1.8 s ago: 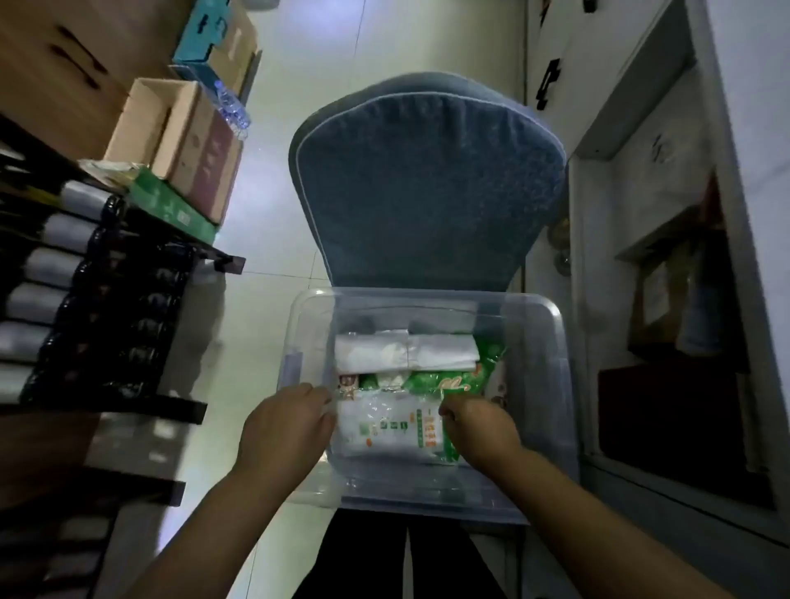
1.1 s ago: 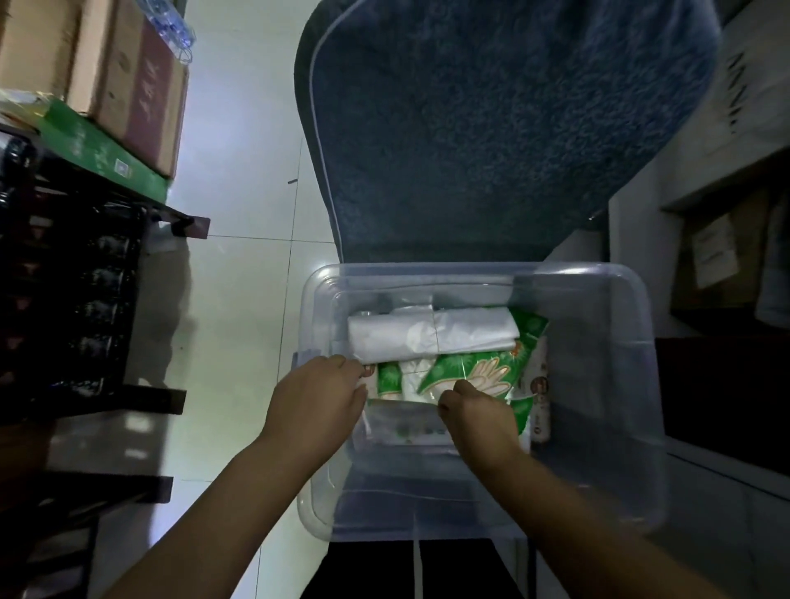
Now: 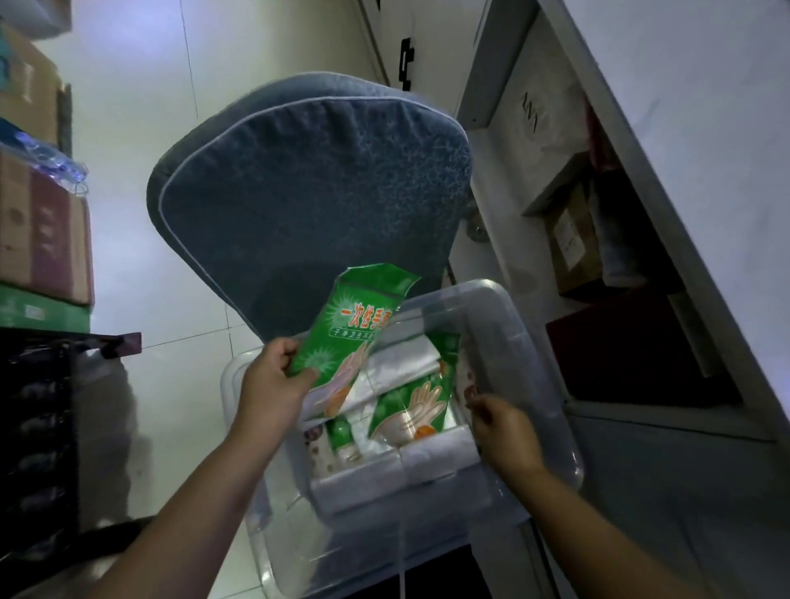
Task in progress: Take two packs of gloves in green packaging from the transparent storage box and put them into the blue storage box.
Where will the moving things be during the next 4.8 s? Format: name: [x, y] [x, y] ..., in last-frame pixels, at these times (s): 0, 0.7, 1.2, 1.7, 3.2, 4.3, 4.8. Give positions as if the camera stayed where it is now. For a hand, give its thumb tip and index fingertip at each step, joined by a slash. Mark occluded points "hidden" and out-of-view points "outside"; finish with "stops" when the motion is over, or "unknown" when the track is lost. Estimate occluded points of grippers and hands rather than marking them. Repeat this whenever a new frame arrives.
green glove pack: [349, 340] [337, 343] [347, 357] [365, 360] hidden hidden hidden
green glove pack: [417, 403] [408, 401] [401, 403] [514, 369] hidden hidden hidden
left hand: [315, 373]/[314, 350] [301, 369]/[312, 358] [310, 378]/[319, 362] [326, 370]/[335, 357] unknown
right hand: [477, 417]/[469, 404] [433, 393]/[433, 399] [412, 397]/[415, 399] [533, 401]/[533, 386] unknown

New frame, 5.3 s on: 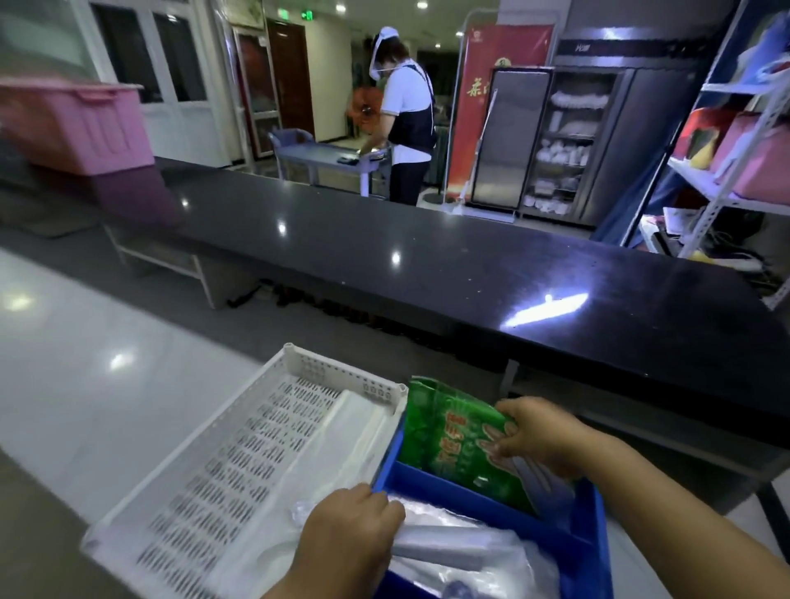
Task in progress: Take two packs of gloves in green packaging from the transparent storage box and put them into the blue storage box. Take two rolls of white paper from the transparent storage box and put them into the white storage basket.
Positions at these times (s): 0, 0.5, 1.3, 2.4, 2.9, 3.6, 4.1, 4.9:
green glove pack: [475, 445] [478, 439] [495, 417] [495, 417] [495, 417] hidden hidden hidden
green glove pack: [479, 453] [479, 447] [497, 439] stops
thin bundle of clear plastic: [413, 539] [410, 516] [497, 452] [490, 472] [490, 479] hidden hidden hidden
left hand: [372, 534]/[376, 546] [364, 522]/[372, 527] [439, 488]/[448, 461] [440, 452]/[445, 456] [407, 480]/[421, 471] [65, 580]/[77, 567] outside outside
right hand: [490, 451]/[491, 426] [487, 446]/[490, 407] [527, 474]/[519, 466] [519, 493]/[510, 485] [535, 481]/[528, 482] [265, 502]/[270, 498] outside outside

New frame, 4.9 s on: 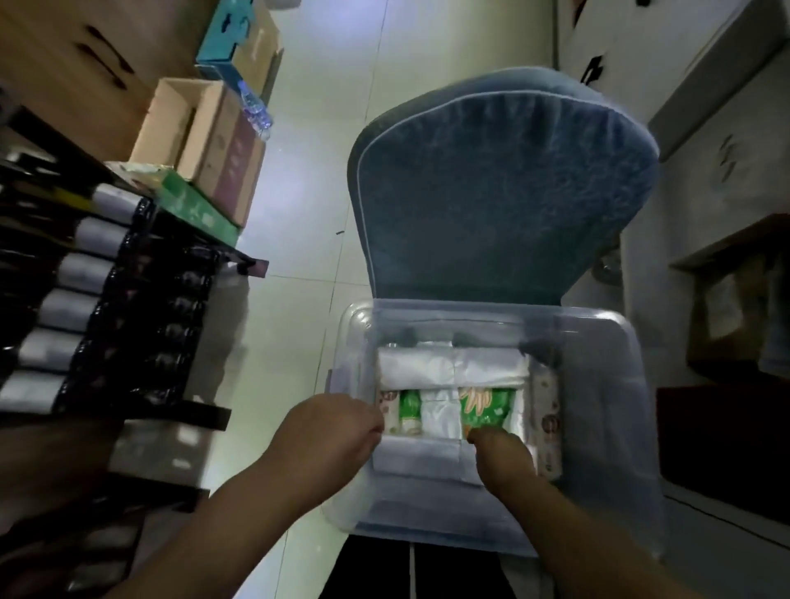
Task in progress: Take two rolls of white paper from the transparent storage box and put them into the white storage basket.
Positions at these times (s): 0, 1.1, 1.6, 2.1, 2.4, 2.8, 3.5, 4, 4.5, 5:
white paper roll with rubber band: [442, 459] [374, 391] [343, 363] [336, 365] [381, 349] [686, 418] outside outside outside outside
white paper roll with rubber band: [453, 367] [453, 367] [467, 367] [483, 367] [598, 387] outside hidden hidden hidden outside
left hand: [378, 426]/[379, 428] [367, 392]/[374, 376] [333, 356]/[328, 354] [319, 366]/[309, 370] [341, 398]/[355, 395] [731, 497]/[676, 489] unknown
right hand: [485, 449]/[470, 436] [485, 381]/[480, 365] unknown

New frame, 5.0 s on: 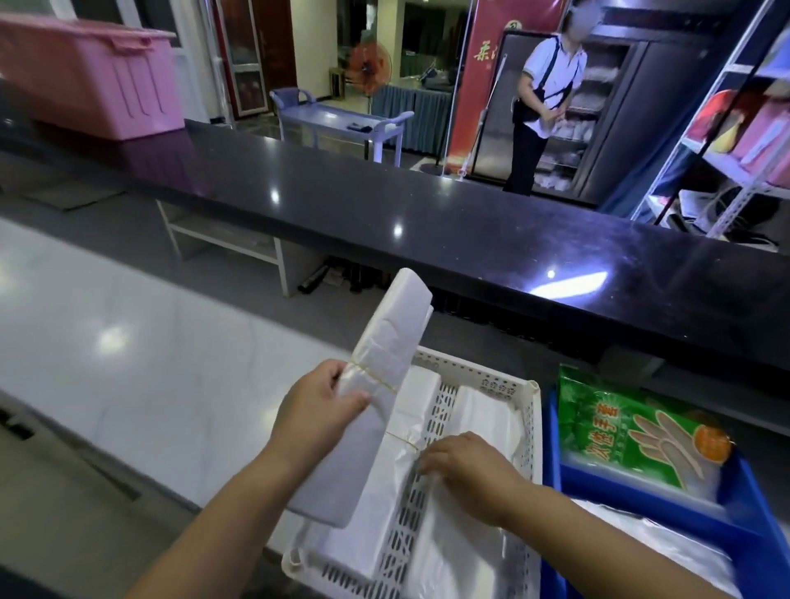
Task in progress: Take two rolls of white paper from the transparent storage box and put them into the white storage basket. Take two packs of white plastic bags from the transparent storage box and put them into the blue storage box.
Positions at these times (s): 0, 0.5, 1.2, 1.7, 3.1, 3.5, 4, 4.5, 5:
white paper roll with rubber band: [365, 395] [403, 452] [427, 475] [416, 466] [441, 411] stops
long stack of translucent white bags: [469, 494] [477, 494] [488, 502] [480, 493] hidden hidden hidden hidden hidden
left hand: [363, 393]/[360, 380] [405, 439]/[400, 433] [439, 486]/[450, 438] [464, 547]/[469, 480] unknown
right hand: [439, 470]/[413, 470] [463, 504]/[463, 497] [477, 484]/[450, 461] [468, 444]/[451, 406] outside outside outside outside outside

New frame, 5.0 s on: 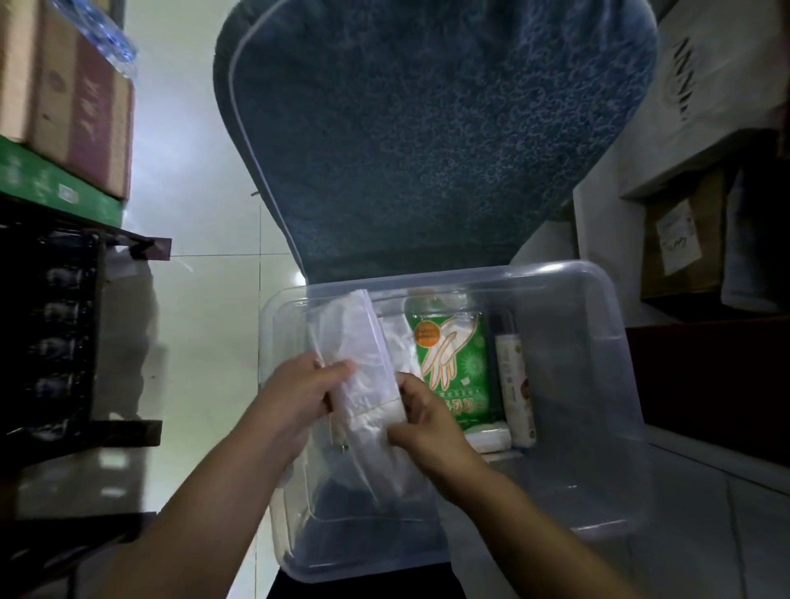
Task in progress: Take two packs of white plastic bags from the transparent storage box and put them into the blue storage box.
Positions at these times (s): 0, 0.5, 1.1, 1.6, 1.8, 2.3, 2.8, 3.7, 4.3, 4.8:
folded pack of white plastic bags: [367, 393] [241, 354] [252, 376] [463, 498] outside hidden hidden hidden hidden hidden
folded pack of white plastic bags: [400, 348] [387, 379] [405, 384] [517, 465] outside hidden hidden hidden hidden hidden
left hand: [354, 364]/[358, 362] [231, 343]/[228, 320] [212, 336]/[208, 315] [426, 427]/[472, 419] outside/[726, 565] unknown
right hand: [388, 442]/[364, 393] [388, 392]/[410, 388] [416, 399]/[420, 415] outside outside unknown

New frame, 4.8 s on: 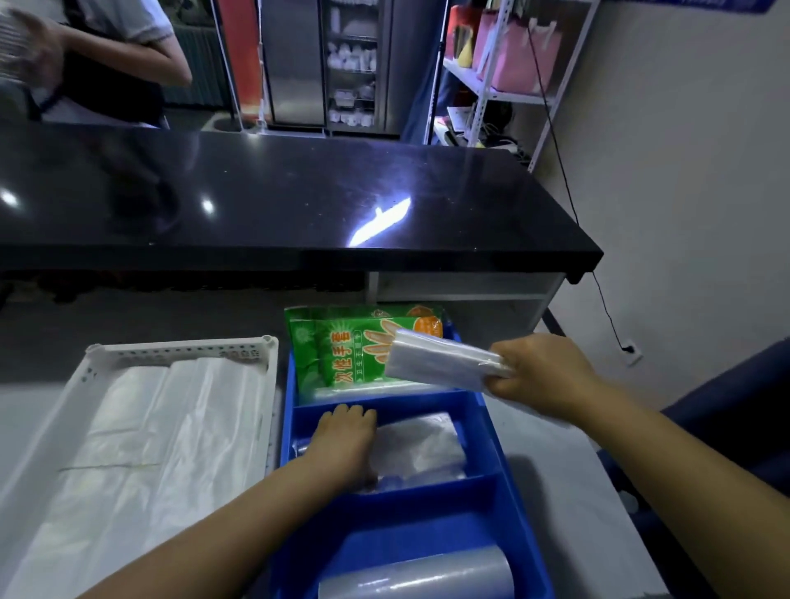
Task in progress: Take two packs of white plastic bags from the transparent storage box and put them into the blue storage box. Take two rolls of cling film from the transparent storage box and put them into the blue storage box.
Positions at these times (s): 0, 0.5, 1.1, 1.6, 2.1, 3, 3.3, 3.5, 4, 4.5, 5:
folded pack of white plastic bags: [469, 373] [381, 417] [374, 434] [387, 432] [394, 431] [388, 453] [404, 467] [404, 467] hidden hidden hidden
folded pack of white plastic bags: [469, 364] [380, 406] [372, 420] [385, 419] [392, 416] [386, 438] [404, 448] [404, 448] hidden hidden hidden
loose stack of clear plastic bags: [389, 451] [390, 468] [386, 470] [398, 465] [409, 475] [409, 475] [409, 475] [409, 475] hidden hidden hidden
left hand: [372, 474]/[366, 431] [379, 464]/[379, 461] [375, 474]/[379, 455] [370, 459]/[372, 391] [366, 459]/[371, 391] [316, 467]/[319, 437] outside outside unknown
right hand: [480, 382]/[490, 371] [401, 416]/[412, 408] [385, 445]/[376, 407] [403, 437]/[385, 392] [426, 417]/[419, 385] [433, 453]/[421, 419] [336, 529]/[325, 513] outside outside outside outside

